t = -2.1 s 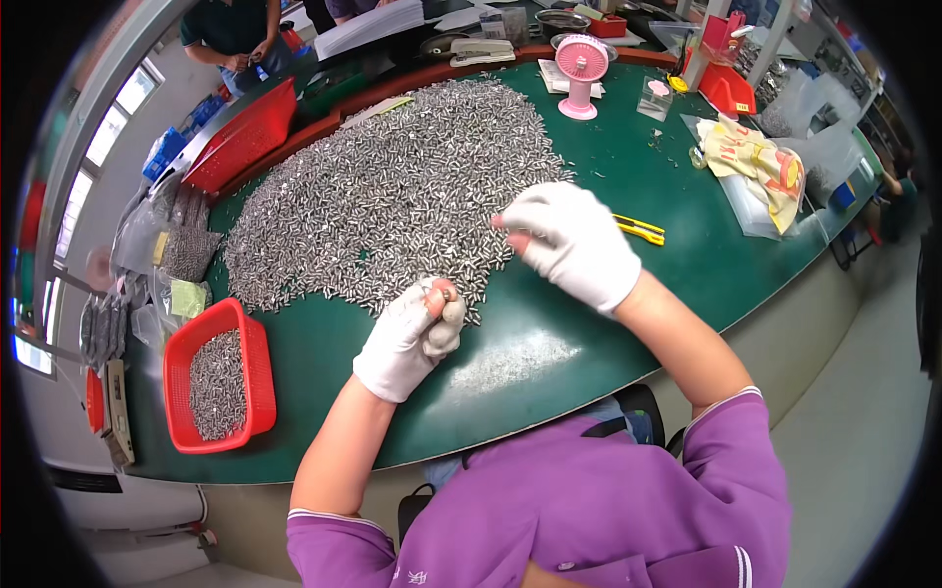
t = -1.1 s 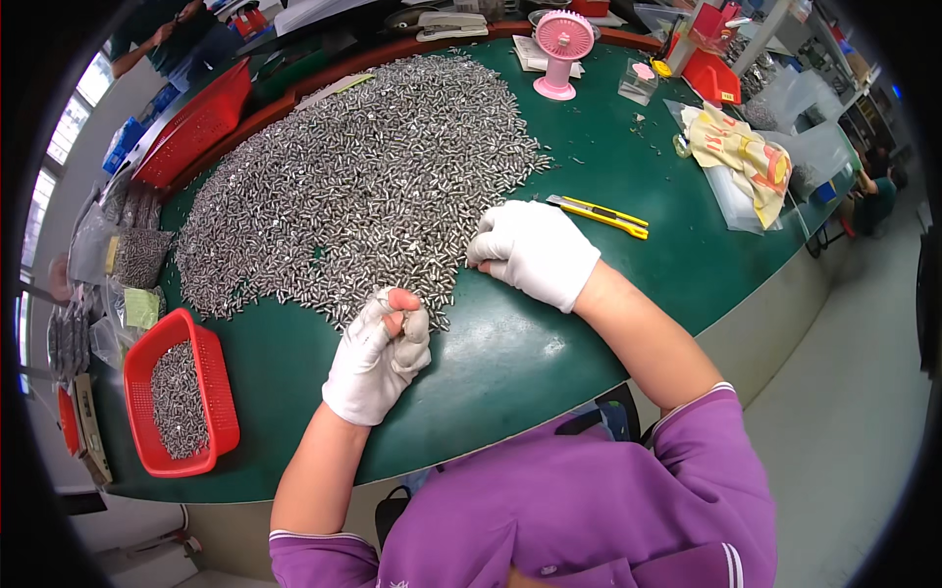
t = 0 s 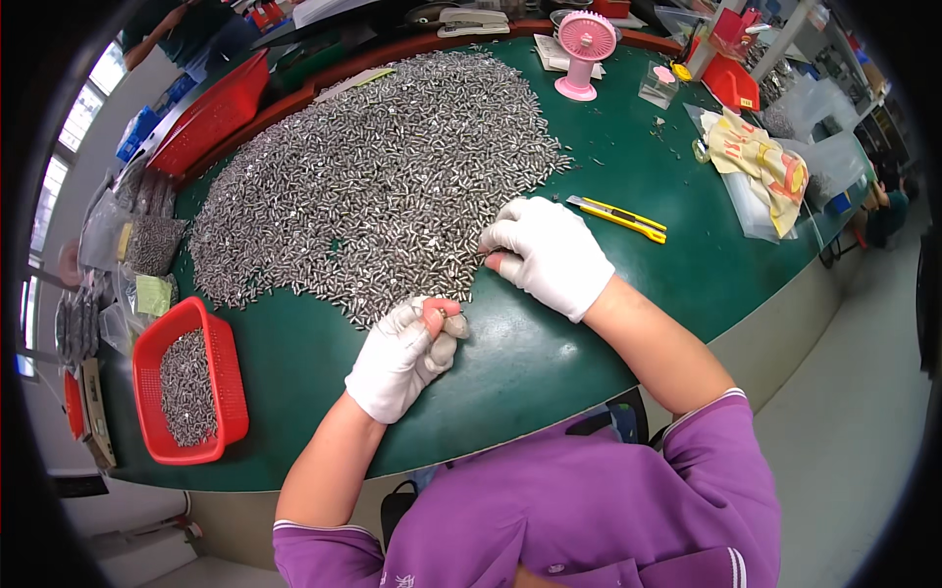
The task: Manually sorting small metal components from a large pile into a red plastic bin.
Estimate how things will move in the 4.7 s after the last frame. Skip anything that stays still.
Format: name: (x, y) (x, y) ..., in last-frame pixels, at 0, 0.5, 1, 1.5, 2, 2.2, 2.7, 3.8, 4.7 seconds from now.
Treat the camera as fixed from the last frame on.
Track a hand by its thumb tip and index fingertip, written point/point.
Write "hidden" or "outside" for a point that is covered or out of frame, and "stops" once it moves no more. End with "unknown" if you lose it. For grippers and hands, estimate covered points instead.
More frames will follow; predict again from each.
right hand: (494, 259)/(493, 247) (489, 263)/(494, 255) (460, 328)/(467, 308) (493, 280)/(489, 270) (492, 275)/(488, 264) (469, 307)/(470, 287) (477, 302)/(475, 293) (478, 293)/(473, 284) (461, 321)/(460, 306)

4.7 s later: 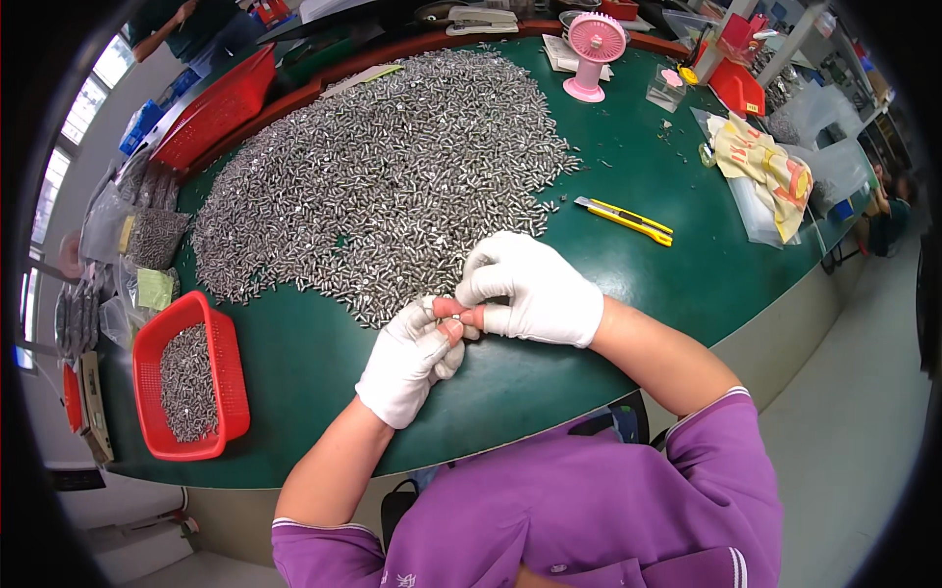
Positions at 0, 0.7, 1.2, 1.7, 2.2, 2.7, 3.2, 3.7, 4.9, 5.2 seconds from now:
handful of small metal pins: hidden (447, 326) (454, 323) (426, 320) (431, 324) (436, 328) (424, 321) (413, 314) (419, 321) (425, 327)
left hand: (453, 315)/(463, 318) (447, 320)/(466, 313) (449, 313)/(462, 329) (415, 295)/(432, 298) (445, 312)/(462, 316) (433, 305)/(458, 307) (448, 312)/(453, 316) (400, 286)/(418, 293) (419, 302)/(425, 292) (429, 308)/(438, 305)
right hand: (469, 319)/(468, 304) (473, 304)/(473, 289) (482, 289)/(480, 277) (479, 305)/(476, 293) (470, 295)/(466, 281) (483, 293)/(483, 283) (471, 317)/(462, 300) (509, 399)/(501, 391) (501, 267)/(498, 261) (493, 268)/(491, 259)

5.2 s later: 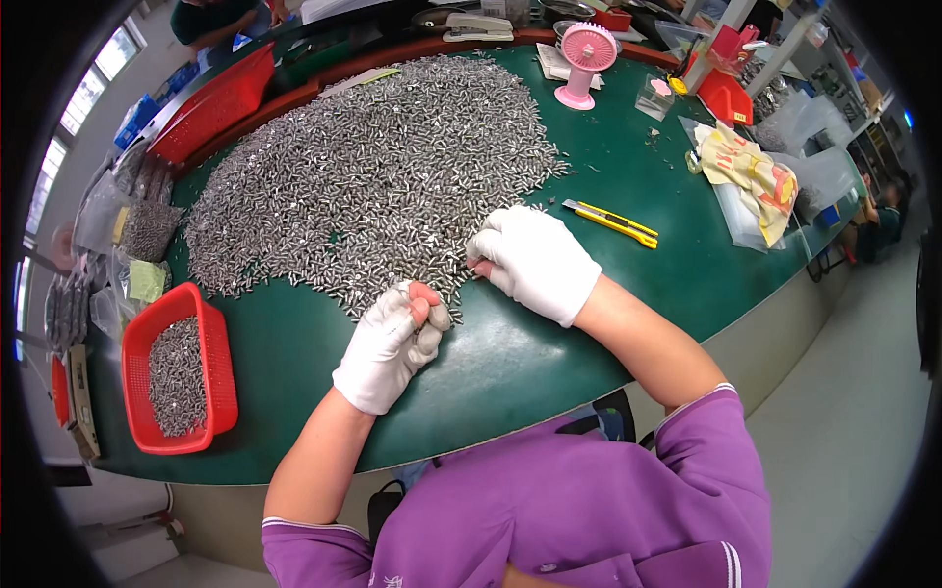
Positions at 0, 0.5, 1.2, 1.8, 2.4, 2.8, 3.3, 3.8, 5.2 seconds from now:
left hand: (421, 303)/(430, 301) (445, 311)/(451, 317) (418, 300)/(437, 306) (449, 317)/(452, 317) (428, 301)/(451, 309) (439, 312)/(450, 315) (438, 305)/(446, 312) (439, 307)/(447, 320) (427, 303)/(439, 309)
right hand: (483, 267)/(482, 259) (486, 259)/(486, 253) (498, 255)/(493, 250) (460, 323)/(453, 304) (491, 259)/(489, 251) (478, 283)/(476, 275) (478, 274)/(471, 260) (464, 313)/(456, 299) (491, 262)/(490, 255)

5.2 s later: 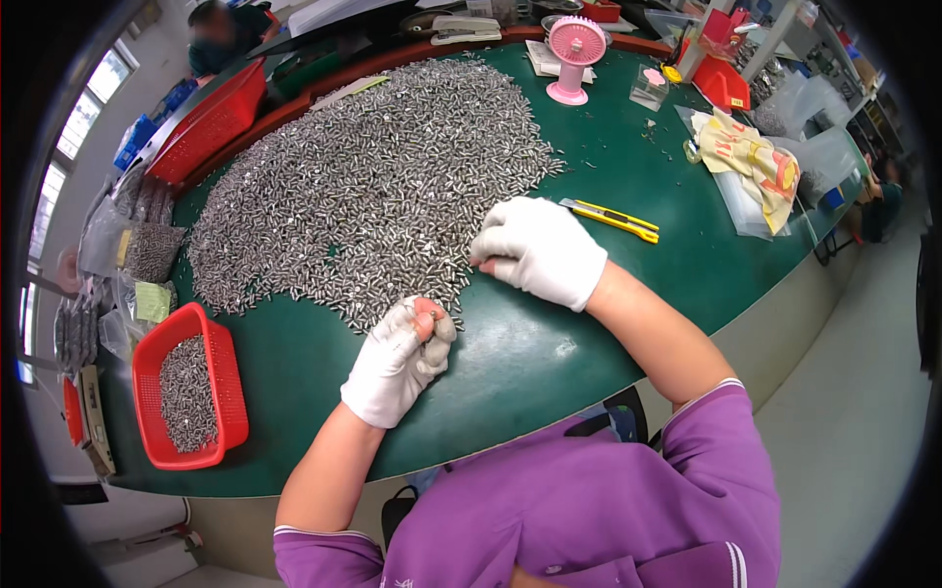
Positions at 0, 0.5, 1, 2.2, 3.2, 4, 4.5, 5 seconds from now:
yellow utility knife: (612, 219) (612, 219) (612, 219) (612, 219) (612, 219) (612, 219) (563, 236) (497, 260)
right hand: (488, 266)/(487, 259) (475, 300)/(475, 286) (478, 293)/(478, 284) (470, 280)/(465, 272) (451, 320)/(444, 306) (467, 289)/(457, 275) (579, 204)/(582, 181) (487, 270)/(455, 247)

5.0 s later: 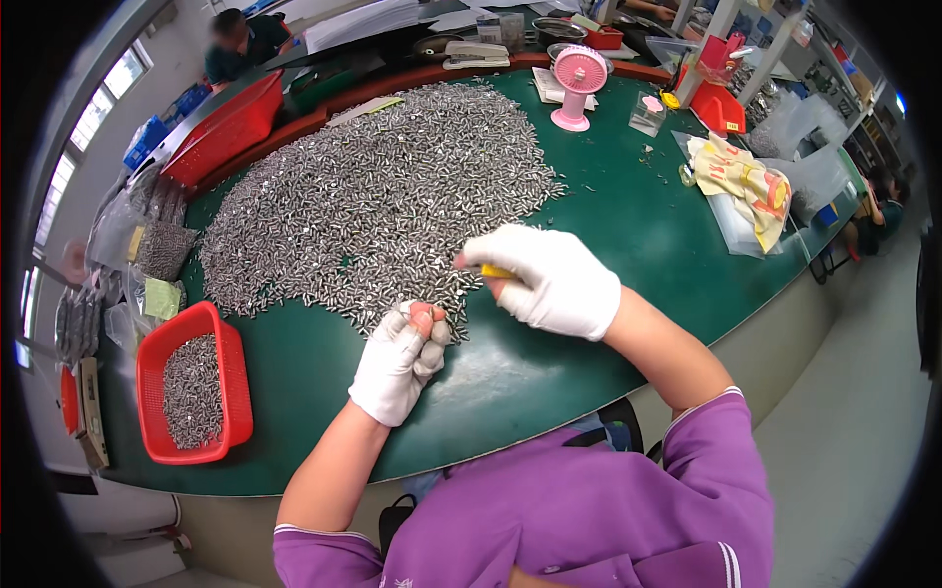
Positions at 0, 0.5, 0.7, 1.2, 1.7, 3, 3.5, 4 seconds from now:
yellow utility knife: (503, 272) (468, 317) (468, 317) (466, 310) (469, 316) (469, 318) (468, 313) (467, 308)
right hand: (493, 283)/(465, 260) (466, 326)/(439, 301) (465, 326)/(440, 305) (470, 316)/(440, 290) (465, 325)/(441, 309) (467, 329)/(437, 310) (464, 332)/(441, 313) (470, 316)/(441, 293)

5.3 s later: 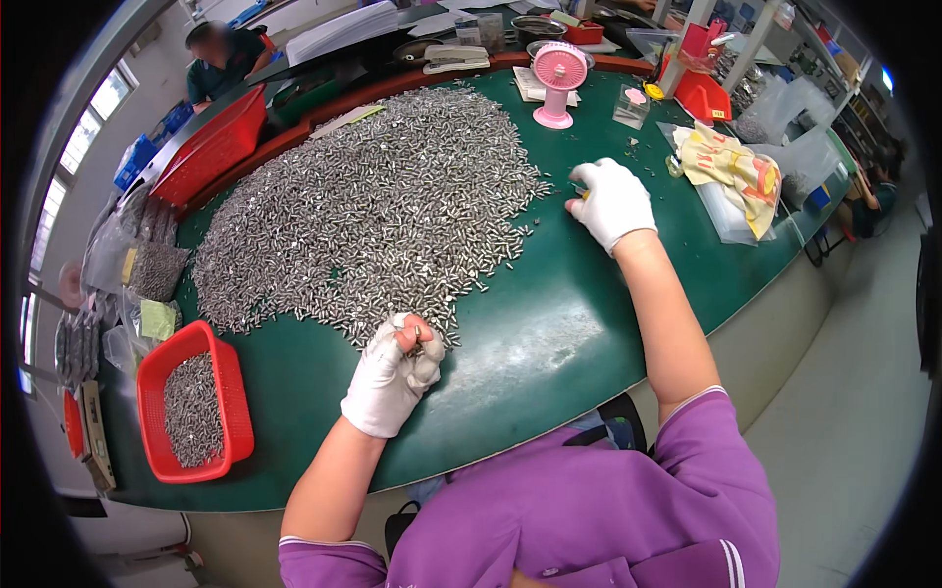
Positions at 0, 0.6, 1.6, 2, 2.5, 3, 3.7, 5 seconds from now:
yellow utility knife: (586, 196) (617, 216) stops
left hand: (408, 328)/(421, 337) (404, 328)/(415, 338) (435, 337)/(443, 333) (419, 329)/(441, 335) (426, 333)/(437, 330) (442, 342)/(441, 334) (426, 331)/(440, 336) (437, 336)/(441, 331)
right hand: (575, 200)/(579, 181) (495, 268)/(496, 260) (453, 333)/(440, 320) (485, 270)/(483, 263) (479, 303)/(478, 294) (447, 341)/(442, 329) (474, 294)/(471, 284) (454, 331)/(447, 314)

